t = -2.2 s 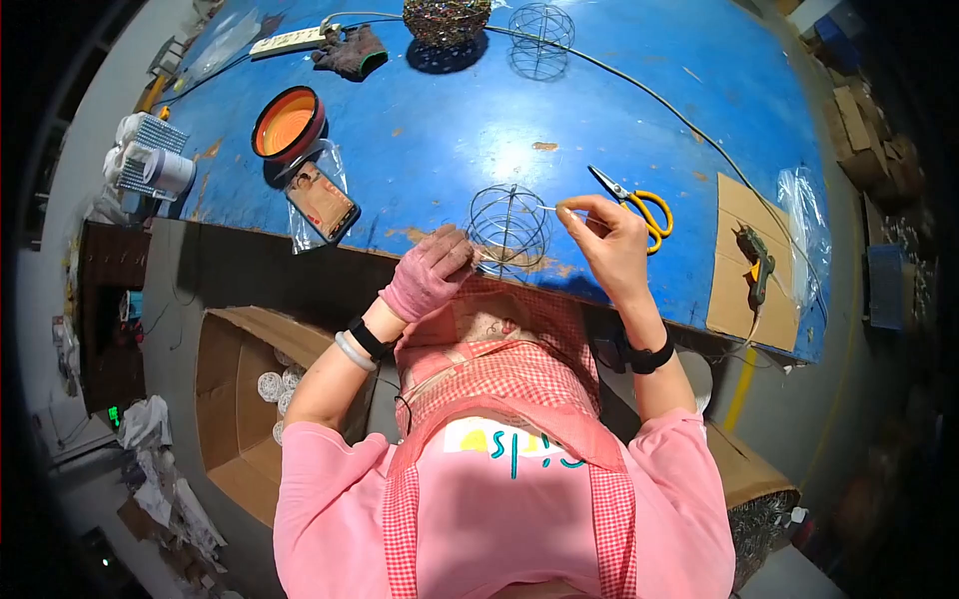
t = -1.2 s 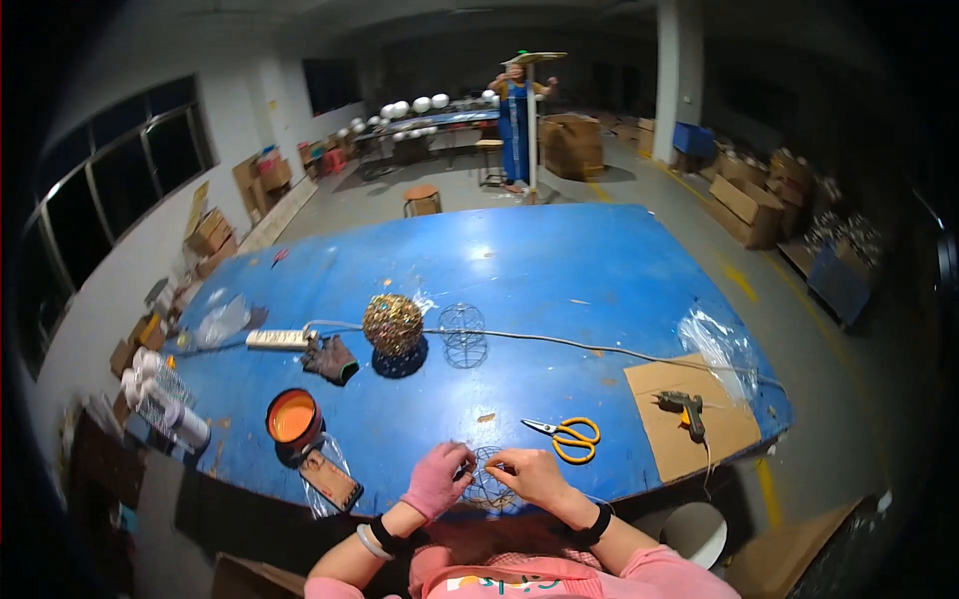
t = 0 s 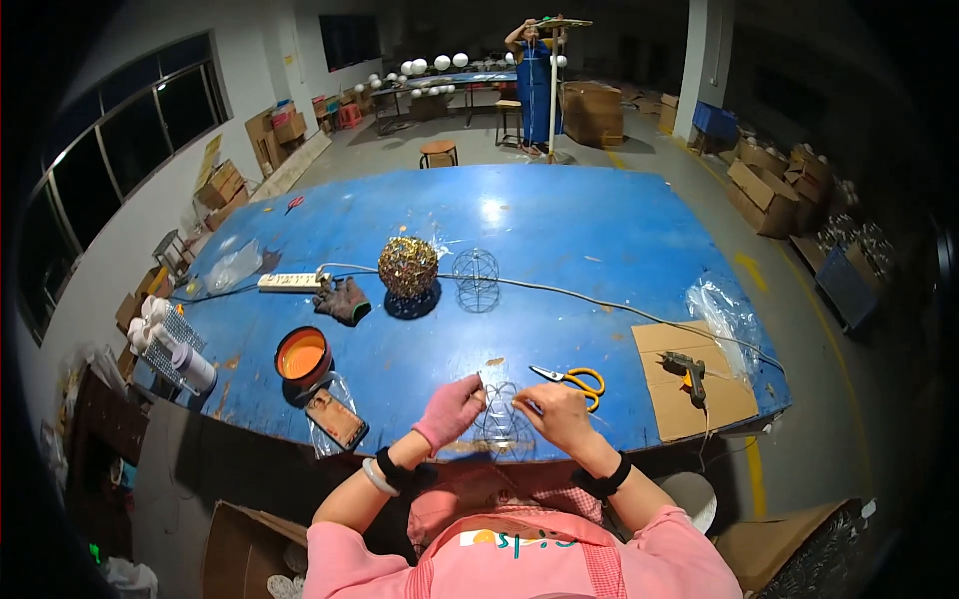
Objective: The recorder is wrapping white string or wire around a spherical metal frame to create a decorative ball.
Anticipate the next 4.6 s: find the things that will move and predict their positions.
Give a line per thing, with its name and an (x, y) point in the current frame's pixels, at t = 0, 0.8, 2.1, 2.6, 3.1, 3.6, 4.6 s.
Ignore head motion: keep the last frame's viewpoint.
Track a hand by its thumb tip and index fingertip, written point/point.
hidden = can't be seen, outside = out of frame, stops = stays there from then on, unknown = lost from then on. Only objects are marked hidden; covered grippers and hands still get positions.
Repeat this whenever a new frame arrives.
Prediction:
spherical wire frame: (502, 415) (499, 445) (497, 439) (490, 446) (501, 442) (504, 435) (490, 425)
white string: (506, 398) (507, 435) (510, 438) (509, 459) (511, 451) (514, 446) (495, 451)
left hand: (488, 394)/(483, 398) (487, 430)/(488, 419) (486, 432)/(480, 421) (479, 442)/(484, 438) (491, 437)/(493, 429) (494, 437)/(495, 432) (498, 420)/(493, 409)
right hand: (515, 406)/(520, 401) (496, 421)/(492, 412) (498, 426)/(494, 415) (493, 426)/(488, 420) (507, 425)/(501, 422) (506, 421)/(501, 417) (505, 413)/(508, 408)

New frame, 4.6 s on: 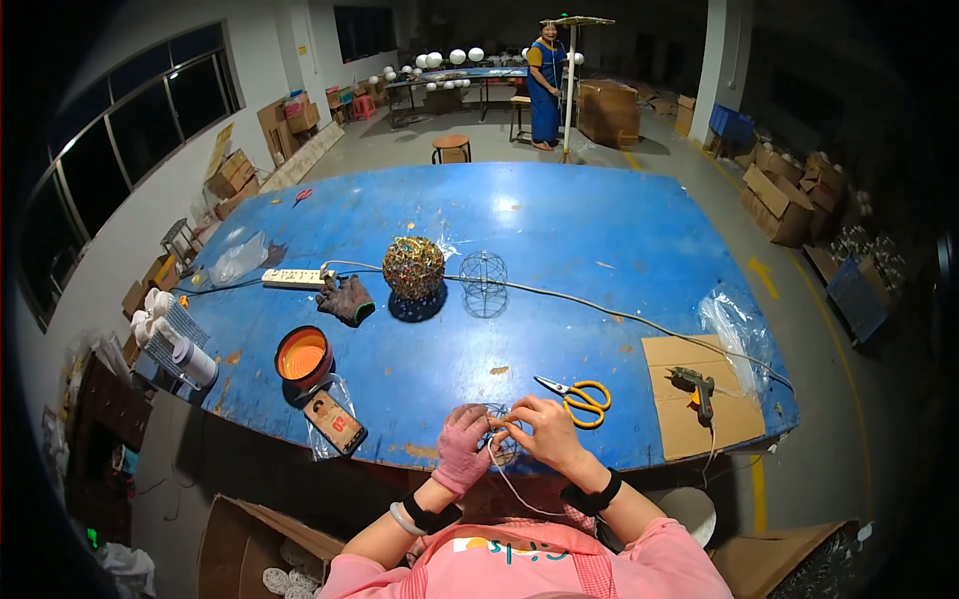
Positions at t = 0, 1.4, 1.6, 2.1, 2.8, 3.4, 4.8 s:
spherical wire frame: (491, 437) (522, 385) (522, 385) (527, 385) (532, 377) (502, 420) (502, 424)
white string: (496, 464) (535, 420) (535, 421) (539, 424) (547, 417) (513, 431) (525, 438)
left hand: (500, 432)/(496, 421) (532, 369)/(522, 368) (531, 368)/(521, 368) (540, 377)/(532, 372) (547, 370)/(541, 363) (511, 425)/(506, 416) (511, 438)/(517, 421)
right hand: (507, 426)/(511, 421) (374, 546)/(342, 529) (375, 554)/(341, 539) (396, 594)/(343, 587) (402, 591)/(349, 581) (516, 432)/(520, 425) (533, 446)/(524, 455)

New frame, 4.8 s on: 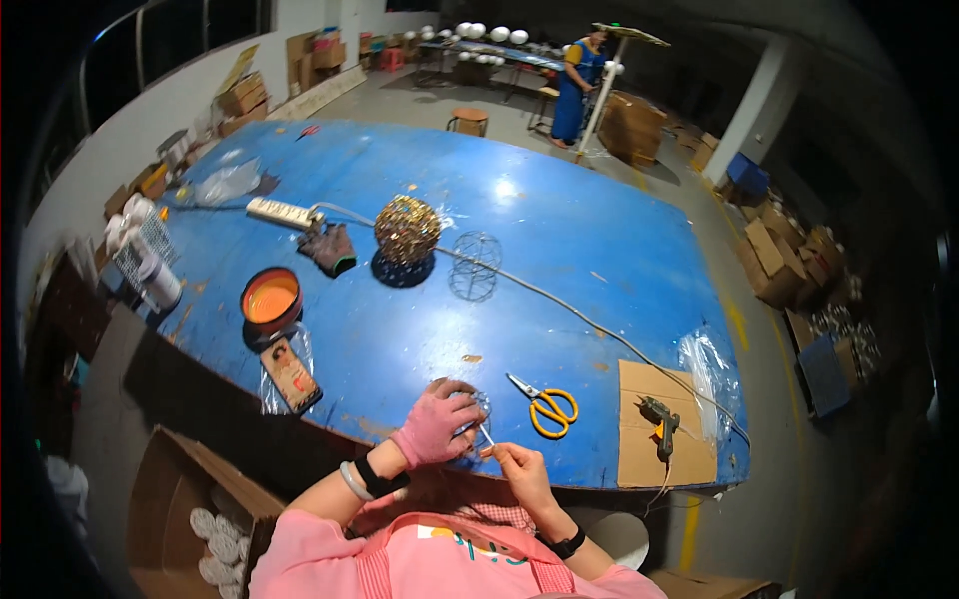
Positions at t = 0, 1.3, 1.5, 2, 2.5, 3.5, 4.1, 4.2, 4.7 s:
spherical wire frame: (465, 416) (449, 397) (448, 394) (424, 364) (447, 385) (470, 438) (459, 431) (462, 430) (455, 439)
white string: (485, 436) (467, 410) (455, 404) (452, 391) (441, 387) (479, 450) (475, 440) (486, 432) (460, 439)
left hand: (471, 433)/(481, 417) (421, 358)/(419, 339) (406, 357)/(410, 337) (385, 329)/(387, 318) (400, 354)/(415, 346) (471, 462)/(503, 422) (465, 460)/(486, 415) (464, 457)/(485, 412) (451, 471)/(460, 433)
right hand: (493, 446)/(480, 452) (518, 445)/(514, 438) (499, 428)/(492, 413) (512, 426)/(508, 421) (488, 414)/(482, 397) (465, 451)/(487, 447) (513, 440)/(516, 429) (532, 425)/(538, 419) (471, 409)/(479, 417)

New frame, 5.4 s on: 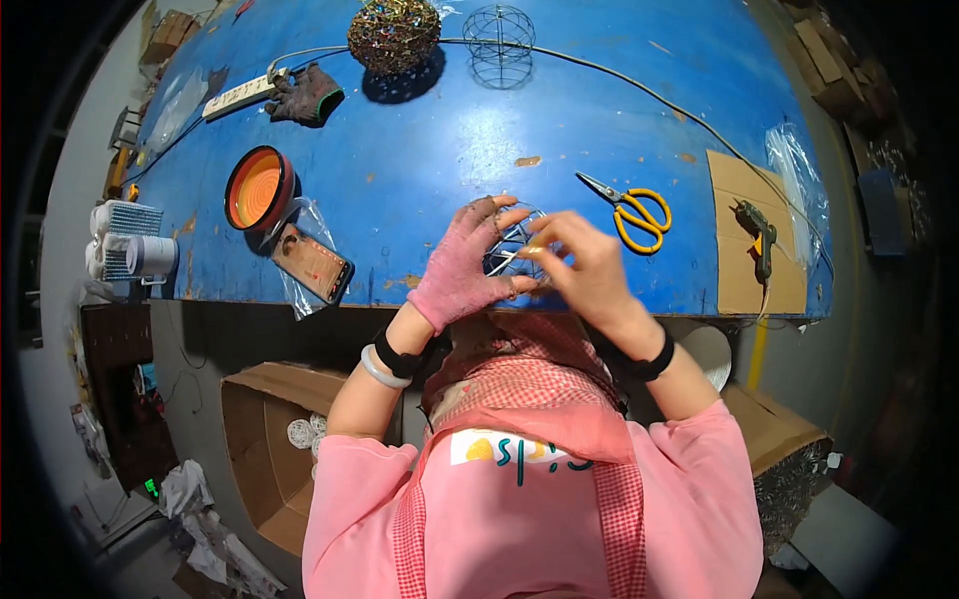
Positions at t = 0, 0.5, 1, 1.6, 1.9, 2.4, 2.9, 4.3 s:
spherical wire frame: (512, 252) (518, 254) (507, 251) (520, 267) (515, 271) (511, 265) (529, 267) (511, 274)
white string: (508, 261) (531, 243) (524, 255) (572, 237) (521, 259) (513, 256) (538, 249) (505, 256)
left hand: (528, 285)/(523, 212) (529, 295)/(529, 229) (526, 296)/(504, 207) (534, 292)/(534, 232) (530, 303)/(521, 239) (540, 286)/(517, 193) (554, 304)/(528, 203) (517, 315)/(488, 211)
right hand: (529, 246)/(543, 242) (547, 197)/(555, 203) (524, 223)/(537, 224) (617, 201)/(606, 206) (509, 217)/(509, 228) (517, 233)/(514, 224) (532, 207)/(528, 212) (531, 229)/(524, 222)

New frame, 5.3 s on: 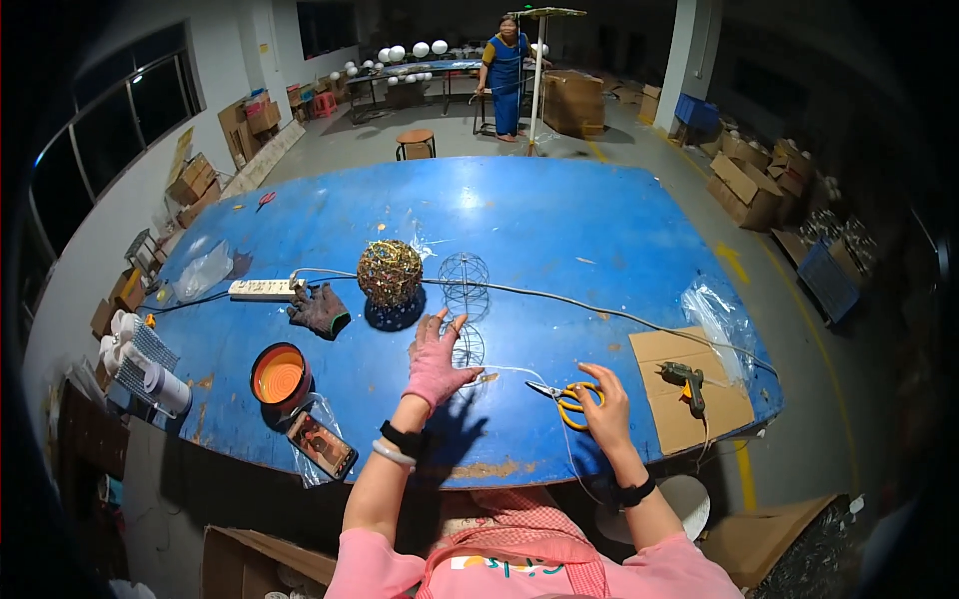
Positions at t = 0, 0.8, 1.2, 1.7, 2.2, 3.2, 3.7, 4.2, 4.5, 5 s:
spherical wire frame: (460, 349) (505, 352) stops
dark gray work glove: (319, 311) (319, 311) (319, 311) (319, 311) (319, 311) (319, 311) (319, 311) (341, 293) (347, 290) (454, 395)
left hand: (477, 370)/(463, 317) (469, 492)/(461, 491) (367, 522)/(372, 519) (353, 496)/(351, 497) (352, 484)/(350, 481) (283, 496)/(276, 493) (338, 337)/(334, 330) (342, 290)/(330, 286) (333, 295)/(329, 290) (460, 443)/(454, 423)
right hand: (578, 386)/(583, 366) (552, 439)/(559, 459) (517, 468)/(518, 481) (511, 468)/(501, 455) (512, 459)/(505, 442) (517, 473)/(509, 474) (519, 459)/(513, 479) (537, 440)/(527, 457) (494, 423)/(481, 409) (467, 416)/(468, 427)

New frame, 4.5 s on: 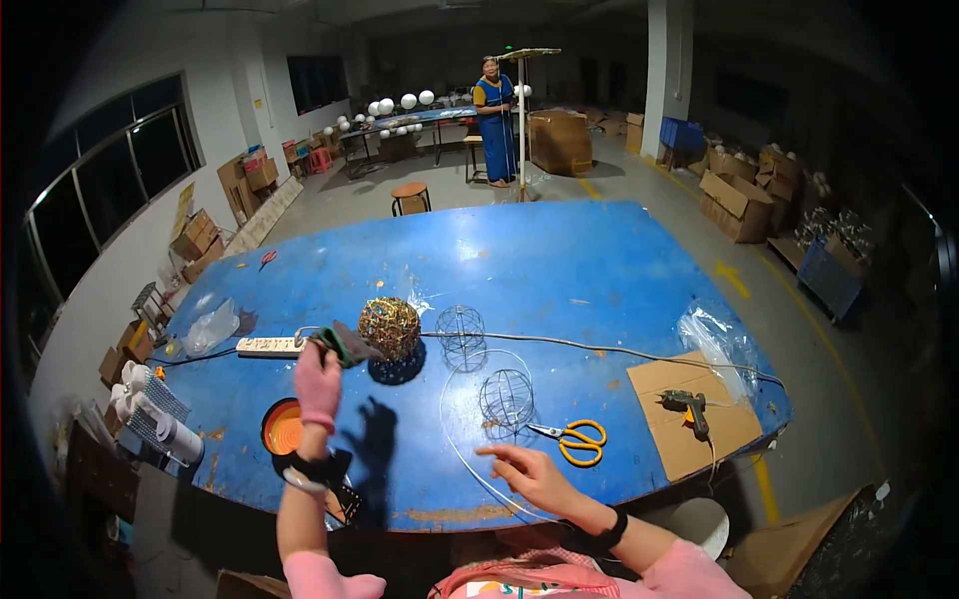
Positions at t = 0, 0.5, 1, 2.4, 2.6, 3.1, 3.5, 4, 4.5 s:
white string: (450, 437) (450, 437) (450, 437) (450, 437) (450, 437) (450, 437) (450, 437) (450, 437) (514, 496)
dark gray work glove: (345, 346) (455, 443) (451, 484) (482, 422) (483, 428) (486, 437) (490, 445) (500, 450) (500, 432)
left hand: (332, 350)/(328, 346) (464, 486)/(457, 467) (489, 502)/(489, 492) (502, 494)/(495, 488) (505, 499)/(498, 488) (510, 485)/(503, 471) (521, 497)/(519, 482) (484, 446)/(474, 455) (491, 452)/(490, 457)
right hand: (492, 465)/(480, 451) (470, 460)/(472, 470) (478, 467)/(481, 472) (476, 385)/(459, 382) (456, 397)/(455, 378) (447, 427)/(453, 402) (463, 410)/(453, 417) (467, 434)/(460, 418) (507, 382)/(471, 375)

